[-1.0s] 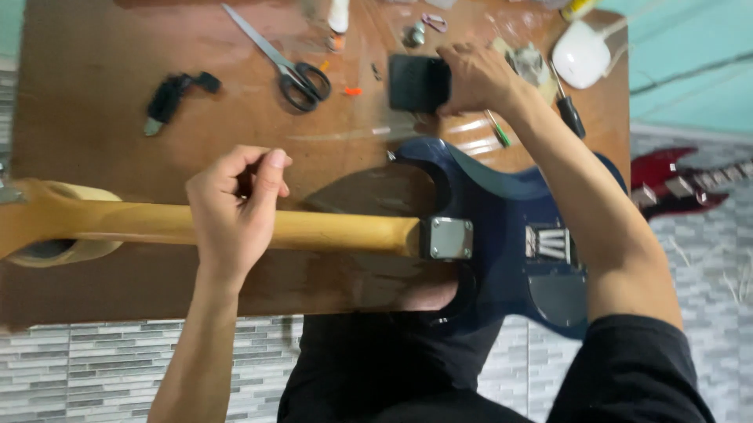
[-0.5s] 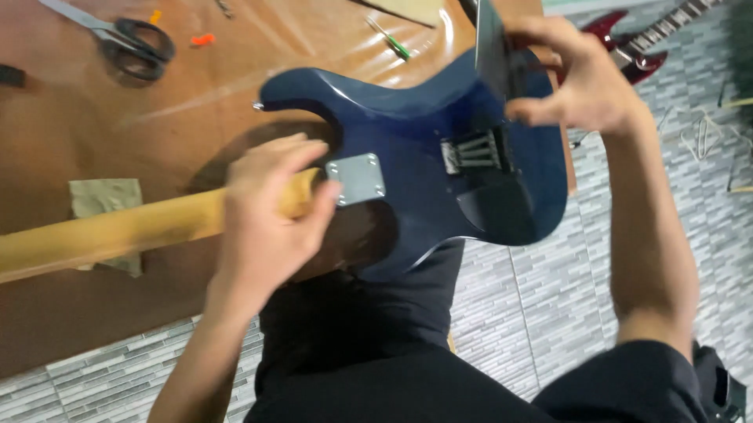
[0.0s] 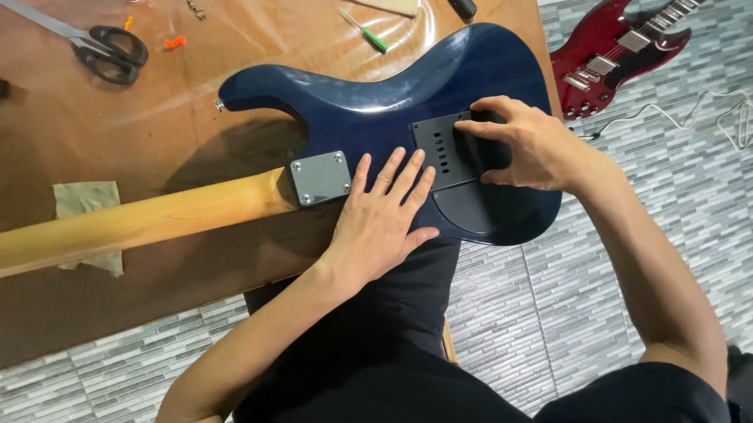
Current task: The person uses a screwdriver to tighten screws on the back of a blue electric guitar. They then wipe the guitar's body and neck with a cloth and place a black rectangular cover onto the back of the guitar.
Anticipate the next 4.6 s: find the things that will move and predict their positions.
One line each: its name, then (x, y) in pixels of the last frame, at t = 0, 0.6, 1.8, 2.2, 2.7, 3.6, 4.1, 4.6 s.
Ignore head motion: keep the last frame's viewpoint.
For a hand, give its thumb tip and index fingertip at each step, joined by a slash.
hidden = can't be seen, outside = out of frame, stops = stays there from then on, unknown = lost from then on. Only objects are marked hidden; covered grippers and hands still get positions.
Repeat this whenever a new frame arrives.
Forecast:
black rectangular cover plate: (459, 148) (453, 149) (420, 90) (428, 145) (464, 145) (461, 145) (458, 145) (447, 149)
left hand: (440, 232)/(432, 171) (438, 232)/(427, 170) (394, 159)/(411, 126) (408, 185)/(412, 145) (448, 231)/(439, 177) (450, 237)/(432, 180) (448, 238)/(433, 178) (205, 37)/(211, 47)
right hand: (487, 182)/(461, 127) (493, 175)/(478, 108) (390, 132)/(429, 86) (456, 160)/(457, 125) (469, 169)/(500, 136) (466, 168)/(496, 136) (465, 167)/(494, 136) (507, 163)/(539, 128)

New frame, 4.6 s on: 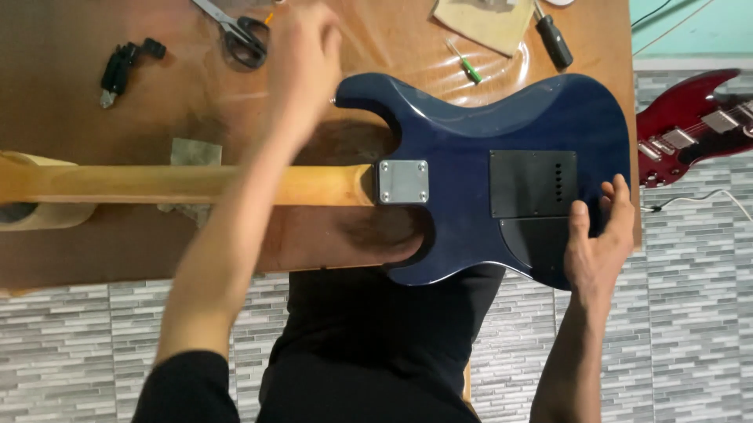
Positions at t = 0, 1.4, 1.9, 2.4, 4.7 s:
small metal screw: hidden (505, 205) (511, 149) (492, 149) (489, 149)
left hand: (334, 35)/(336, 44) (499, 207)/(500, 208) (523, 236)/(523, 196) (526, 257)/(508, 200) (514, 257)/(502, 195)
right hand: (582, 204)/(620, 177) (504, 212)/(509, 206) (517, 151)/(517, 147) (501, 152)/(498, 148) unknown

